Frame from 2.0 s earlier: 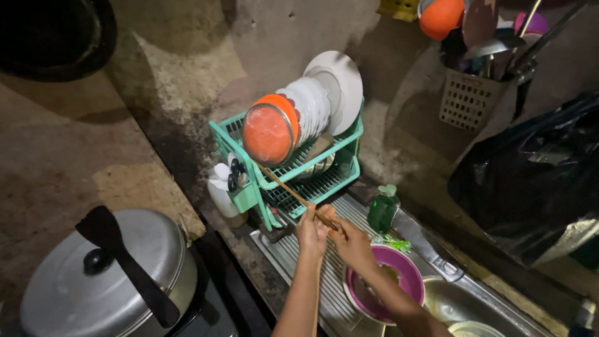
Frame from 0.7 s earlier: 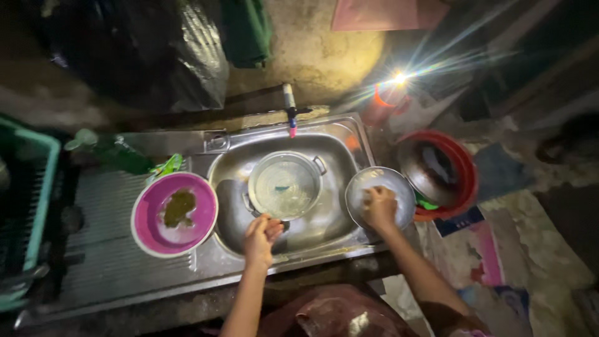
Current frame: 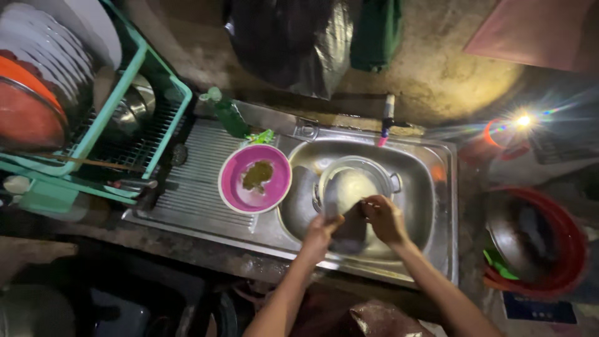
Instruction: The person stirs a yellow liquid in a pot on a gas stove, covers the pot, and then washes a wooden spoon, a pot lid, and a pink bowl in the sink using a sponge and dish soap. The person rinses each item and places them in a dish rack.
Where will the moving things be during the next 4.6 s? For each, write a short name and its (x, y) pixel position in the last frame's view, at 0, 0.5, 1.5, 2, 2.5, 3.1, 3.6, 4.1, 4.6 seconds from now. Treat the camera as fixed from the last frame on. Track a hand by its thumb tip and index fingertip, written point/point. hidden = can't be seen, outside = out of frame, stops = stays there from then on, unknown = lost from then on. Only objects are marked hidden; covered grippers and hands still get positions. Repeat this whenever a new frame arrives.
metal pot lid with black knob: (348, 212) (242, 188) (324, 182) (328, 192) (326, 199) (330, 204) (333, 198) (323, 174) (317, 169)
pink plastic bowl: (256, 178) (276, 177) (414, 230) (424, 228) (430, 230) stops
yellow-green sponge: (257, 175) (257, 175) (257, 175) (257, 175) (404, 223) (341, 170) (339, 164) (358, 170) (302, 144)
left hand: (339, 219)/(338, 211) (230, 201)/(225, 189) (296, 177)/(301, 174) (305, 182)/(309, 180) (302, 184)/(307, 183) (316, 190)/(319, 184) (313, 183)/(320, 175) (287, 152)/(300, 152) (281, 148)/(290, 145)
right hand: (367, 205)/(366, 201) (290, 187)/(287, 195) (439, 259)/(440, 251) (447, 243)/(466, 238) (402, 227)/(409, 215) (334, 167)/(337, 155) (336, 163)/(337, 154) (360, 175)/(359, 166) (295, 147)/(299, 131)

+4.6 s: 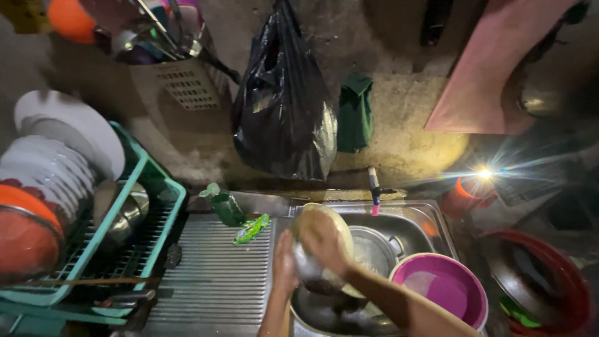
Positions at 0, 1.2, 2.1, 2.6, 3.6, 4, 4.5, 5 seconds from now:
metal pot lid with black knob: (321, 249) (306, 249) (315, 253) (319, 253) (320, 256) (318, 259) (327, 271) (322, 271)
yellow-green sponge: (301, 227) (338, 218) (303, 261) (304, 262) (315, 265) (336, 244) (366, 279) (433, 282)
left hand: (287, 234)/(292, 230) (263, 236)/(271, 236) (280, 246)/(279, 234) (284, 247)/(282, 234) (292, 251)/(286, 239) (293, 255)/(286, 243) (294, 260)/(293, 248) (292, 262)/(287, 252)
right hand: (303, 229)/(304, 215) (343, 200)/(337, 199) (307, 282)/(303, 269) (312, 282)/(306, 266) (317, 275)/(315, 253) (327, 262)/(328, 241) (357, 318)/(352, 296) (401, 330)/(412, 308)

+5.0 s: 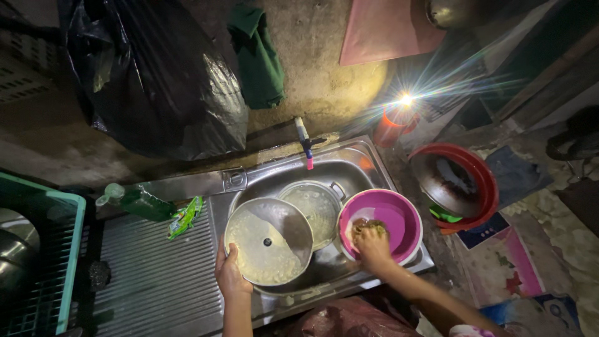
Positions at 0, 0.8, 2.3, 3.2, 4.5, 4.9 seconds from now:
metal pot lid with black knob: (268, 242) (257, 244) (275, 221) (303, 215) (307, 218) (307, 219)
pink plastic bowl: (380, 227) (380, 180) (387, 180) (401, 176) (381, 187) (406, 179)
yellow-green sponge: (370, 228) (373, 167) stops
black tap handle: (315, 141) (315, 141) (315, 141) (311, 146) (320, 157) (320, 157)
left hand: (233, 245)/(225, 235) (225, 254)/(224, 248) (248, 226)/(244, 220) (273, 215)/(276, 210) (280, 216)/(288, 213) (279, 218)/(286, 216)
right hand: (354, 264)/(360, 240) (385, 213)/(383, 213) (384, 219)/(380, 214) (307, 152)/(309, 142) (372, 234)/(369, 212) (409, 218)/(400, 209)

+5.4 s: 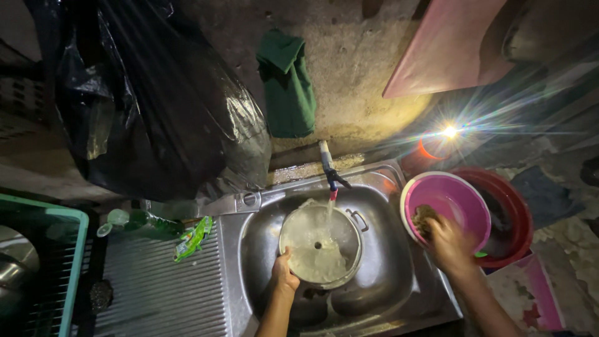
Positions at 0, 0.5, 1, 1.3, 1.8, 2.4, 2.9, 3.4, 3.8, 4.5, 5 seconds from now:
metal pot lid with black knob: (319, 244) (321, 241) (323, 237) (341, 232) (324, 237) (328, 211) (326, 206) (338, 217) (326, 223) (336, 218) (313, 213)
left hand: (289, 244)/(297, 240) (290, 240)/(295, 235) (294, 234)/(302, 232) (304, 229)/(308, 226) (287, 229)/(301, 226) (281, 235)/(280, 231) (302, 231)/(301, 228) (306, 220)/(302, 221) (285, 223)/(294, 221) (294, 219)/(305, 218) (273, 218)/(281, 216)
right hand: (427, 235)/(427, 220) (350, 183)/(348, 176) (339, 216)/(336, 206) (327, 231)/(314, 214) (320, 285)/(307, 272) (357, 217)/(351, 210) (357, 209)/(352, 204) (369, 225)/(364, 219) (364, 217)/(363, 209) (344, 185)/(344, 178) (342, 203)/(342, 197)

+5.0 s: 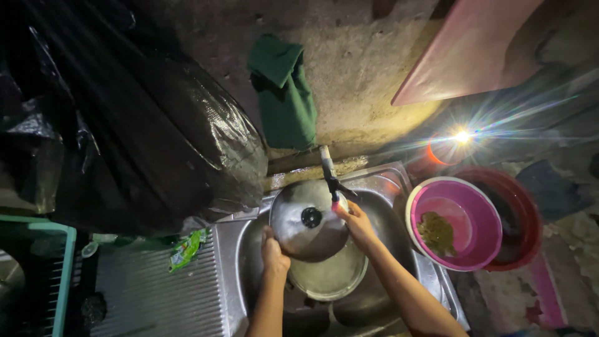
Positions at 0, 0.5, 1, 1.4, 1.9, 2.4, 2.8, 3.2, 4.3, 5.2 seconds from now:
metal pot lid with black knob: (310, 220) (351, 251) (322, 229) (313, 240) (303, 271) (292, 287) (327, 295) (423, 289) (541, 237) hidden
left hand: (267, 225)/(276, 221) (302, 230)/(331, 245) (297, 244)/(295, 230) (285, 259)/(283, 240) (271, 268)/(283, 260) (238, 272)/(265, 267) (286, 277)/(297, 265) (369, 281)/(360, 260) (532, 289)/(534, 257) (373, 325)/(360, 310)
right hand: (340, 210)/(340, 202) (358, 244)/(366, 227) (341, 222)/(346, 212) (352, 203)/(355, 201) (324, 295)/(321, 278) (334, 296)/(329, 290) (376, 298)/(365, 295) (483, 314)/(468, 296) (539, 252)/(533, 249) (403, 298)/(388, 296)

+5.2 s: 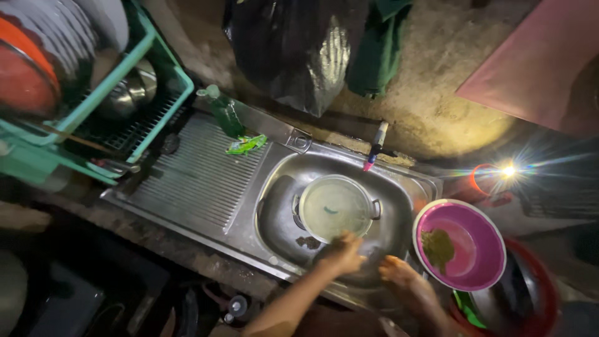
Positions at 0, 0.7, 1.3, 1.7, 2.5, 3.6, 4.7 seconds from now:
yellow-green sponge: (437, 249) (437, 249) (437, 249) (437, 249) (437, 249) (371, 196) (334, 200)
round perforated steamer plate: (335, 210) (335, 210) (342, 210) (347, 213) (337, 215) (343, 204) (323, 189)
left hand: (364, 258)/(360, 244) (318, 236)/(326, 221) (325, 235)/(322, 215) (332, 215)/(322, 193) (335, 215)/(337, 206) (329, 190)/(330, 188) (297, 174)/(316, 177)
right hand: (400, 261)/(388, 257) (338, 216)/(345, 206) (341, 216)/(341, 220) (351, 213)/(347, 215) (350, 209)/(346, 200) (382, 204)/(374, 196) (337, 215)/(347, 193)

